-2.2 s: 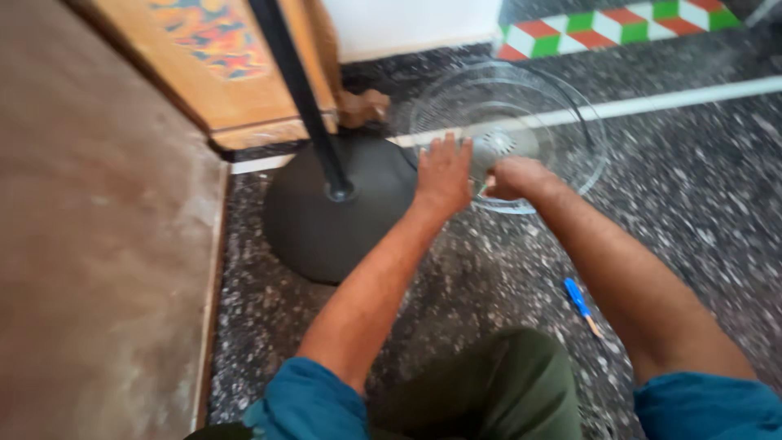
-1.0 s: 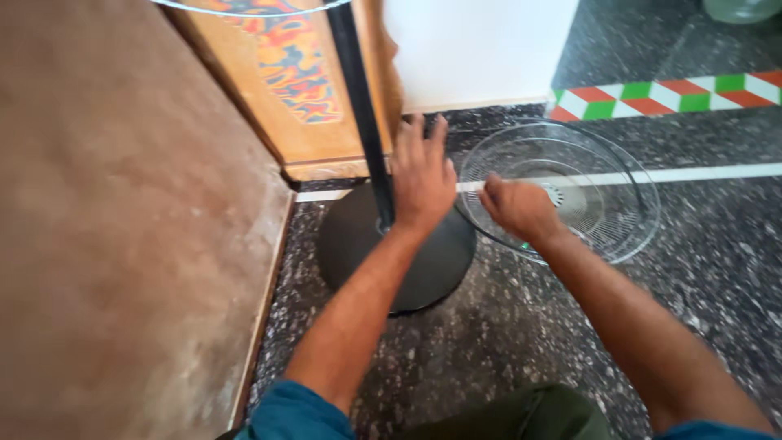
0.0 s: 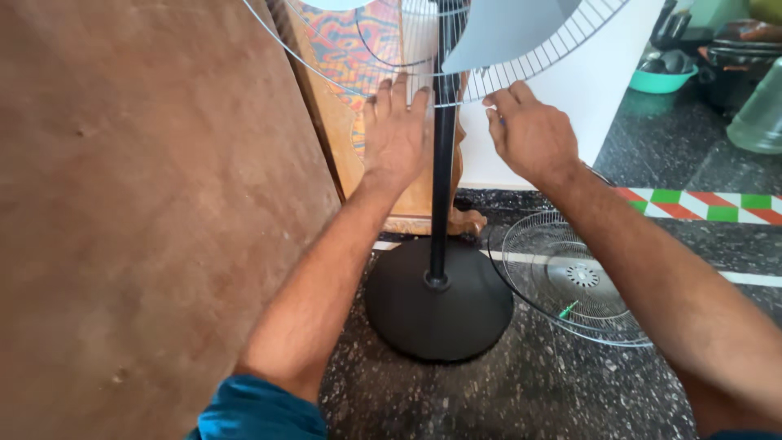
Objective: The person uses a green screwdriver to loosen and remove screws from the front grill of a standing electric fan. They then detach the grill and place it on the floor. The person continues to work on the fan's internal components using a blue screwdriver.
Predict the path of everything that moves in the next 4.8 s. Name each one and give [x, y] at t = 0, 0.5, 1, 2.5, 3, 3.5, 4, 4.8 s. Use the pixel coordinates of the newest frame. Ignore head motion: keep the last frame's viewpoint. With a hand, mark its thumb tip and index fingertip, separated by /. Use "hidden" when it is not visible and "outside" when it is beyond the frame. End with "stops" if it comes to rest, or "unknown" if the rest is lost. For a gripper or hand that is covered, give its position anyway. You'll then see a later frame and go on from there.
blue-handled screwdriver: hidden hidden hidden [461, 148] [453, 146] [446, 144] [449, 144] [528, 115]
silver three-blade fan propeller: [458, 12] outside outside [485, 59] stops
left hand: [422, 131]/[423, 88] [372, 31]/[374, 9] [325, 86]/[315, 41] [468, 87]/[454, 82] [463, 95]/[443, 90] [467, 109]/[446, 91] [466, 118]/[438, 94] [464, 122]/[438, 92]
right hand: [492, 113]/[492, 103] [522, 34]/outside [534, 7]/outside [445, 149]/[467, 128] [442, 151]/[466, 130] [440, 154]/[465, 138] [438, 158]/[466, 143] [467, 130]/[474, 121]

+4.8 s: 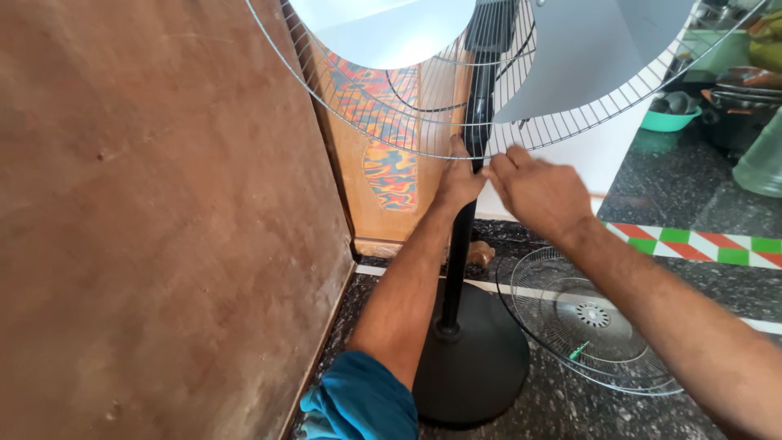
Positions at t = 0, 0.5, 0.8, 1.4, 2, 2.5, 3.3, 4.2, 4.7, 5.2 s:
blue-handled screwdriver: [594, 196] [582, 197] [582, 202] [725, 61] outside outside [566, 20] [604, 67] [586, 85] [556, 82]
silver three-blade fan propeller: [492, 4] [492, 4] [492, 4] outside outside outside outside outside outside outside
left hand: [485, 168]/[458, 136] [488, 160]/[465, 141] [487, 162]/[463, 142] [484, 193]/[468, 182] outside outside outside [489, 68]/[499, 23] [546, 132]/[550, 131] [510, 68]/[518, 60]
right hand: [496, 184]/[503, 174] [503, 178]/[483, 147] [503, 184]/[482, 150] [546, 4]/outside [524, 4]/outside outside [530, 23]/outside [565, 9]/outside outside [538, 89]/[538, 55]

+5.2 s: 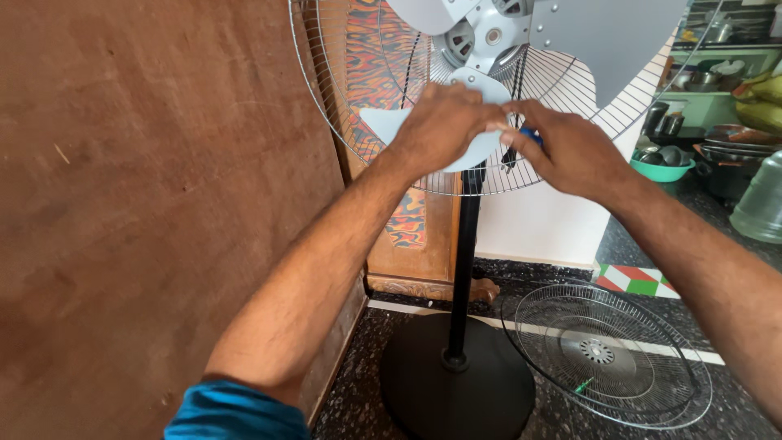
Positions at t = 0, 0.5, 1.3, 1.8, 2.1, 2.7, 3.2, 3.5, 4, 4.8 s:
blue-handled screwdriver: [523, 134] [605, 44] [606, 36] [626, 55] [622, 45] [579, 29] [573, 28] [576, 31] [569, 25] [576, 22]
silver three-blade fan propeller: [492, 35] [491, 30] [500, 33] [505, 23] [509, 15] stops
left hand: [490, 125]/[496, 119] [483, 20]/[456, 27] [512, 44]/[473, 33] unknown
right hand: [509, 139]/[511, 116] [603, 65]/[620, 34] [603, 57]/[615, 23] [615, 75]/[629, 41] [621, 71]/[631, 43] [589, 49]/[585, 27] [579, 50]/[581, 27] [595, 55]/[582, 27] [606, 44]/[583, 21] [602, 48]/[580, 20]

